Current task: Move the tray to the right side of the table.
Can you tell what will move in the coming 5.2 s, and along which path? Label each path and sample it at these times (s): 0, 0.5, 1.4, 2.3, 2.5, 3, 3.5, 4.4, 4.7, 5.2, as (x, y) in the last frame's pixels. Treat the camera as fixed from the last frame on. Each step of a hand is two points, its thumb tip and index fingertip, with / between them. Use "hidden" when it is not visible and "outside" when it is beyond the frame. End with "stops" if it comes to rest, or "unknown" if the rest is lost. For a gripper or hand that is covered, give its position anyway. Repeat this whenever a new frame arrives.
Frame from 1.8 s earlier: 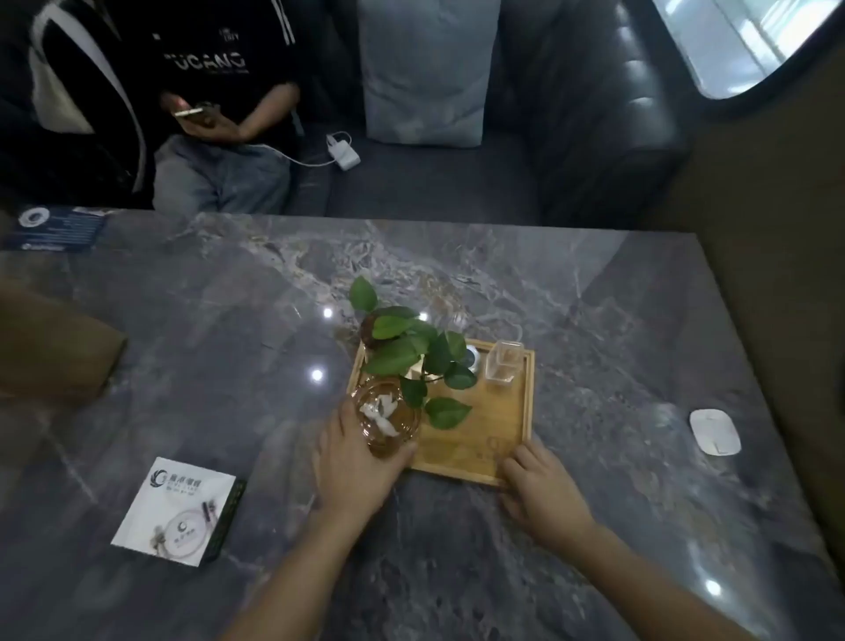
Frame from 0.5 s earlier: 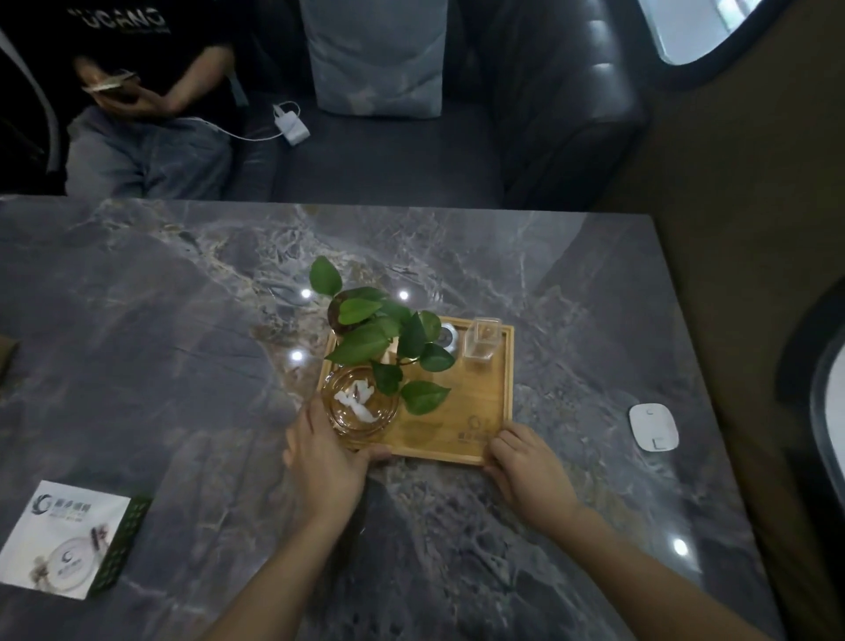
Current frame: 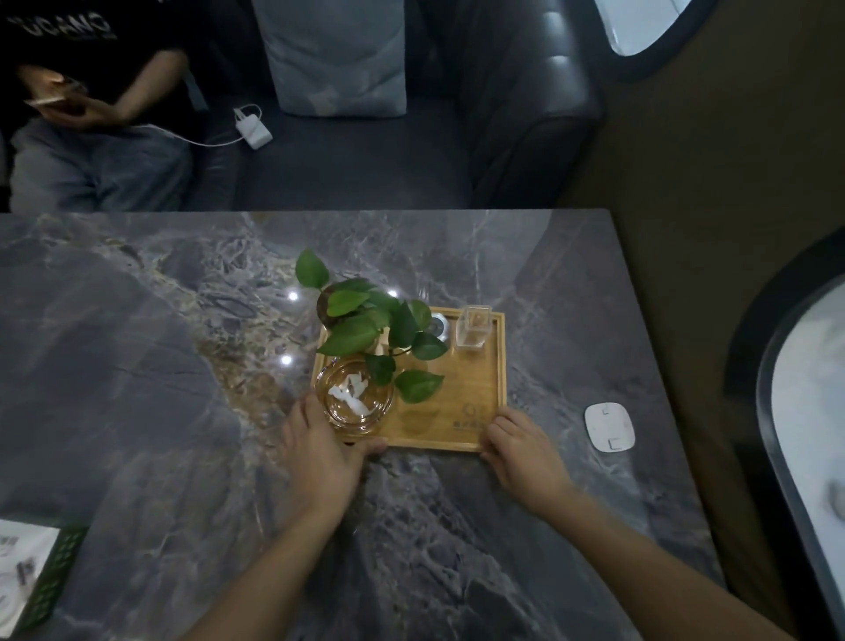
wooden tray with plant and glassware: (409, 377) (450, 361) (478, 349) (488, 347) (497, 340) (517, 331) (532, 325) (557, 332) (560, 330) (566, 330)
left hand: (390, 444)/(318, 398) (442, 415)/(368, 366) (423, 389)/(392, 382) (450, 378)/(442, 370) (459, 362)/(456, 351) (482, 333)/(483, 321) (508, 309)/(521, 299) (539, 298)/(542, 289) (543, 302)/(536, 291) (550, 345)/(563, 327)
right hand: (484, 454)/(491, 450) (531, 438)/(540, 434) (586, 349)/(584, 348) (597, 312)/(593, 300) (610, 319)/(607, 309) (639, 355)/(640, 323) (642, 382)/(652, 346) (650, 419)/(667, 382) (646, 422)/(664, 388) (621, 430)/(617, 393)

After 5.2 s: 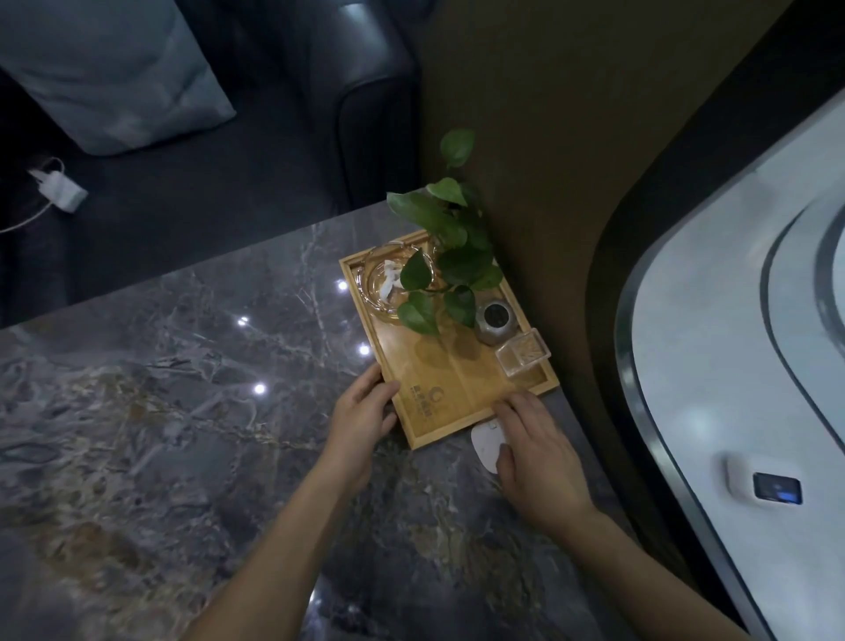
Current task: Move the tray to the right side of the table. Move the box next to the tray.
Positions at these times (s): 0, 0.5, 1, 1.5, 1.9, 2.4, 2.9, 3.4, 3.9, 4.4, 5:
left hand: (399, 383)/(403, 360) (414, 384)/(420, 360) (388, 439)/(371, 405) (252, 638)/(199, 555) outside outside outside outside outside outside outside
right hand: (505, 448)/(495, 404) (511, 443)/(505, 400) (472, 470)/(482, 415) (295, 638)/(309, 531) outside outside outside outside outside outside outside

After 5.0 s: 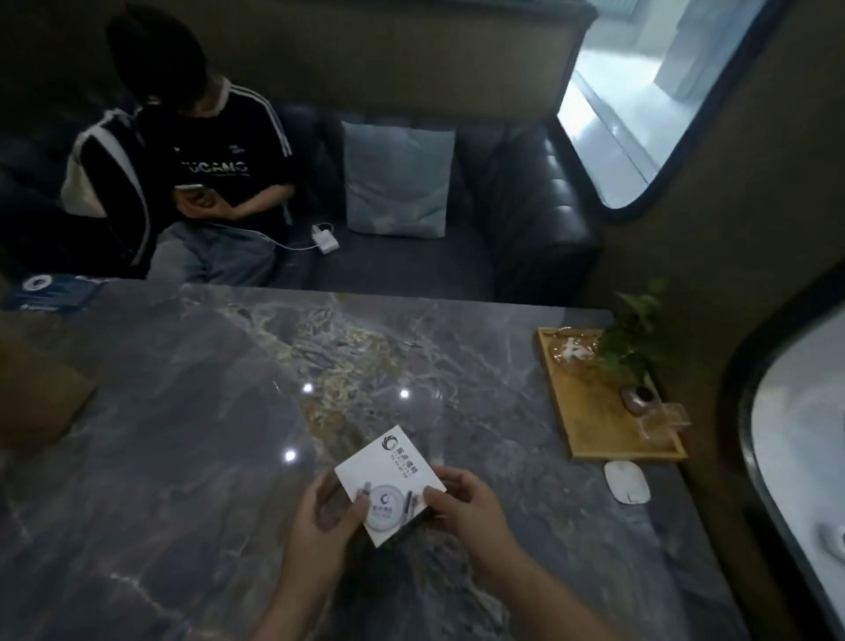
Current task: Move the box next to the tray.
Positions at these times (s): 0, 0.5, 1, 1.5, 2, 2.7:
white and green box: (389, 485) (503, 501) (585, 522) (652, 546) (686, 544) (711, 534)
left hand: (370, 502)/(347, 472) (478, 514)/(461, 485) (571, 529)/(543, 495) (639, 548)/(617, 509) (674, 545)/(656, 506) (662, 536)/(667, 531)
right hand: (428, 499)/(430, 482) (540, 524)/(540, 512) (625, 551)/(624, 535) (688, 582)/(687, 553) (710, 594)/(709, 552) (711, 568)/(700, 557)

